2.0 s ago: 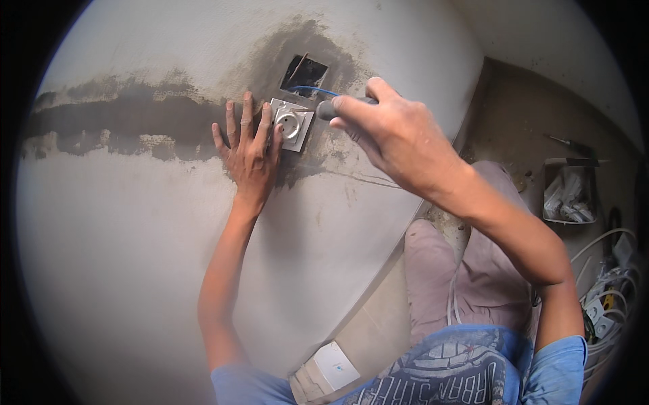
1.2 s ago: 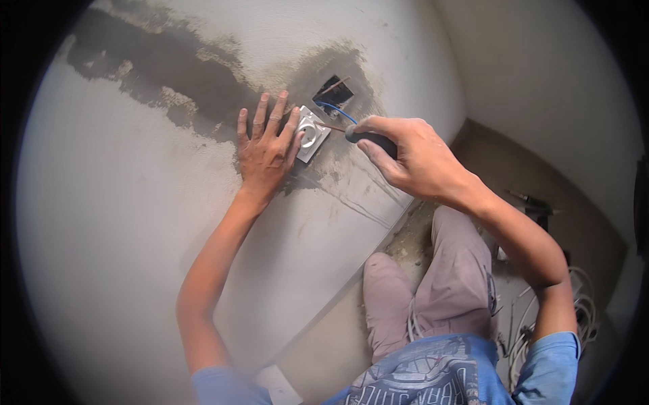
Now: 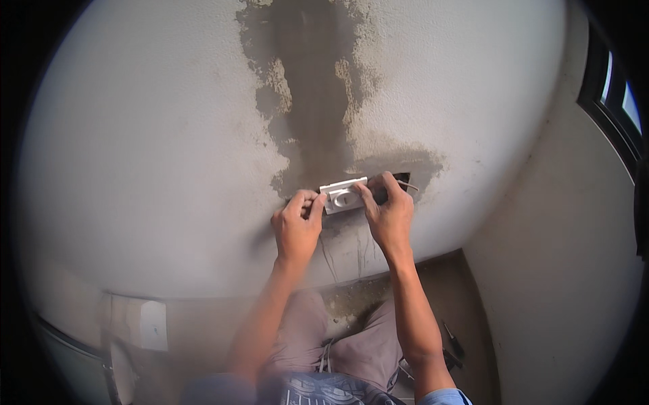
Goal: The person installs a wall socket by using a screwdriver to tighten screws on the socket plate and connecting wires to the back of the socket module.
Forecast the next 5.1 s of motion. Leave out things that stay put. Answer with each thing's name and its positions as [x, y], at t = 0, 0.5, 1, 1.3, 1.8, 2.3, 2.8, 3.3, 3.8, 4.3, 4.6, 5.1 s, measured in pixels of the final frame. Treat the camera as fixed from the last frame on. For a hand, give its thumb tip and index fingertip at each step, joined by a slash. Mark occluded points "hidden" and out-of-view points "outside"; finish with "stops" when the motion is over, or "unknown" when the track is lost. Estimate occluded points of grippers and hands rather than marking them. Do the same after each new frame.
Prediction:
grey-handled screwdriver: hidden hidden [388, 258] [388, 254] [387, 260] hidden hidden hidden [385, 276] [370, 348] [416, 311] [395, 254]
left hand: [321, 195]/[316, 202] [325, 189]/[318, 195] [330, 185]/[321, 189] [326, 183]/[319, 186] [331, 184]/[322, 193] [332, 186]/[319, 192] [320, 188]/[319, 181] [316, 203]/[323, 185] [308, 202]/[315, 184] [324, 193]/[340, 171] [334, 204]/[348, 171] [332, 199]/[348, 170]
right hand: [359, 183]/[375, 190] [355, 188]/[374, 195] [353, 186]/[375, 197] [356, 180]/[376, 192] [354, 185]/[377, 197] [348, 183]/[376, 191] [368, 185]/[376, 182] [367, 193]/[369, 192] [406, 256]/[411, 244] [391, 323]/[387, 325] [433, 306]/[434, 303] [392, 265]/[405, 265]

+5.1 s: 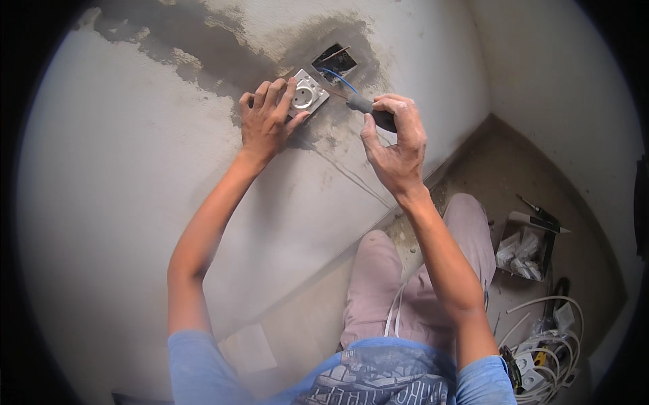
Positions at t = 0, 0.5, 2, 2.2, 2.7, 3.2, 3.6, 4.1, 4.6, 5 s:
grey-handled screwdriver: [359, 103] [357, 102] [341, 99] [339, 100] [343, 96] [341, 108] [330, 124] [329, 126] [328, 125] [320, 129]
left hand: [304, 115]/[293, 82] [309, 114]/[298, 80] [304, 115]/[295, 80] [283, 112]/[266, 77] [281, 108]/[255, 73] [285, 106]/[258, 71] [284, 102]/[254, 66] [285, 101]/[256, 65] [287, 101]/[261, 68] [286, 100]/[254, 65]
right hand: [369, 117]/[376, 106] [370, 115]/[379, 103] [375, 127]/[351, 102] [371, 127]/[350, 104] [368, 119]/[355, 94] [368, 135]/[357, 110] [357, 149]/[348, 126] [357, 150]/[347, 127] [357, 150]/[346, 126] [348, 154]/[333, 128]

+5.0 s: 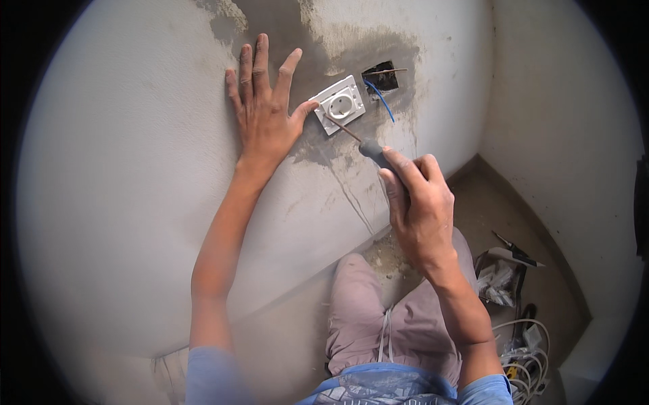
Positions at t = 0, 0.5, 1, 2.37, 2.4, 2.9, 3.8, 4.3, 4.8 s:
grey-handled screwdriver: [369, 149] [367, 146] [367, 148] [515, 306] [513, 307] [461, 338] [462, 336] [460, 346] [460, 346]
right hand: [392, 182]/[386, 152] [390, 176]/[390, 147] [385, 171]/[391, 147] [511, 296]/[512, 294] [507, 300]/[509, 299] [452, 342]/[460, 334] [462, 335]/[470, 327] [447, 313]/[458, 294] [430, 293]/[432, 276]

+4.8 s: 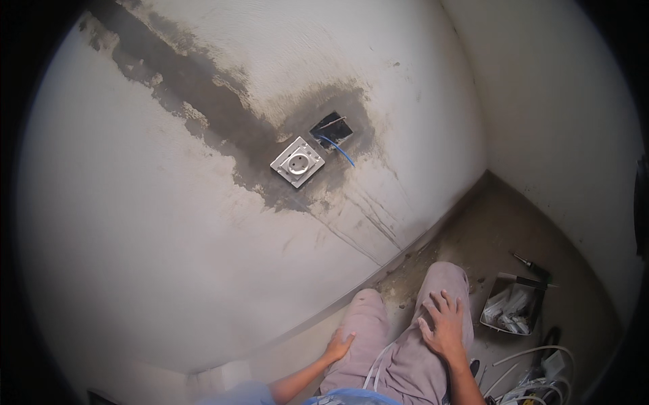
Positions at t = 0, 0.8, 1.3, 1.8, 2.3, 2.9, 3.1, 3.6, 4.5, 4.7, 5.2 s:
green-and-black pliers: outside outside outside outside outside outside [503, 396] [418, 206] [360, 139] [362, 136] [366, 140]
brown wire: [333, 122] [333, 122] [333, 122] [333, 122] [333, 122] [333, 122] [340, 135] [343, 136] [343, 136] hidden hidden
left hand: [355, 333]/[341, 323] [343, 184]/[342, 173] [320, 130]/[329, 117] [326, 117]/[330, 110] [344, 119]/[342, 113] [332, 95]/[333, 93] [337, 129]/[336, 124] [346, 124]/[345, 123] [345, 124]/[342, 125] [347, 122]/[342, 124] [371, 139]/[349, 134]
right hand: [423, 323]/[426, 306] [479, 344]/[479, 347] outside outside outside outside outside/[512, 399] [422, 222]/[417, 225] [367, 164]/[373, 153] [365, 162]/[372, 149] [372, 153]/[382, 152]

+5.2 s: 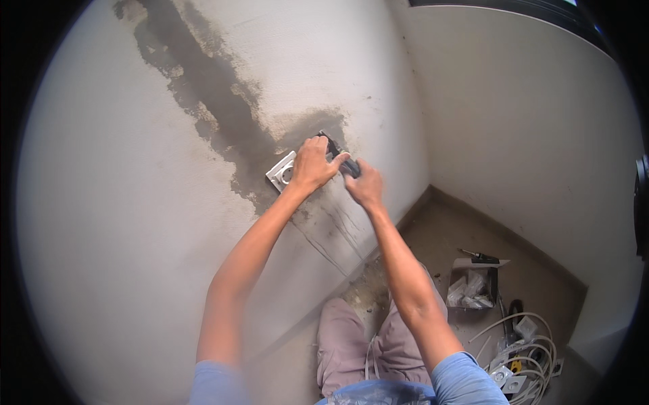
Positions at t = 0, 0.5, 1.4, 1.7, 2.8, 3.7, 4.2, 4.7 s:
green-and-black pliers: [342, 157] [332, 162] [384, 245] [369, 216] [351, 173] [472, 249] [486, 383] [487, 384]
left hand: [348, 156]/[328, 152] [341, 162]/[317, 159] [322, 178]/[325, 172] [330, 169]/[333, 164] [351, 170]/[335, 165] [364, 207]/[361, 198] [345, 342]/[353, 328] [299, 335]/[307, 343]
right hand: [344, 169]/[352, 168] [327, 176]/[333, 181] [376, 258]/[379, 262] [360, 230]/[361, 231] [346, 185]/[350, 189] [456, 260]/[456, 259] [473, 397]/[484, 393] [452, 374]/[458, 371]

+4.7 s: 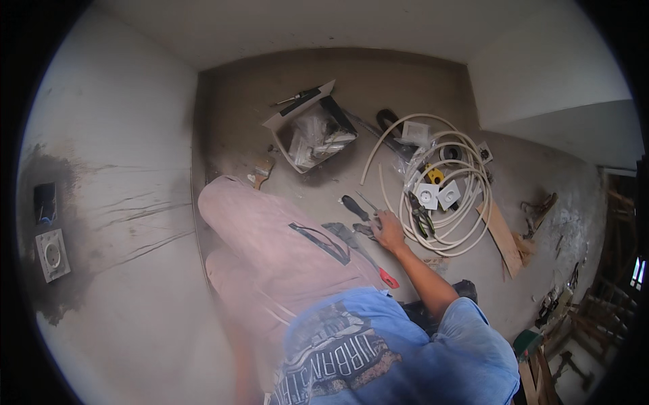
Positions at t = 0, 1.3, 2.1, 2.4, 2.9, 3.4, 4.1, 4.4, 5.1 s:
white socket faceplate: [448, 195] [448, 195] [448, 193] [449, 189] [341, 206] [446, 183] hidden hidden hidden
clear plastic bag with socket module: [409, 165] [409, 165] [409, 165] [409, 165] [409, 165] [409, 165] [416, 160] [405, 144] [265, 237]
left hand: [229, 310]/[242, 305] [279, 356]/[283, 346] [233, 302]/[225, 290] [236, 304]/[243, 298] [269, 253]/[273, 242] [238, 286]/[239, 283] [240, 291]/[235, 286] [252, 250]/[257, 243] [235, 253]/[249, 246]
right hand: [375, 224]/[379, 215] [296, 238]/[312, 235] [440, 207]/[465, 184] [439, 200]/[461, 173] [352, 227]/[359, 178] [436, 193]/[454, 173] [431, 138]/[430, 134] [425, 137]/[419, 137] [315, 174]/[318, 183]

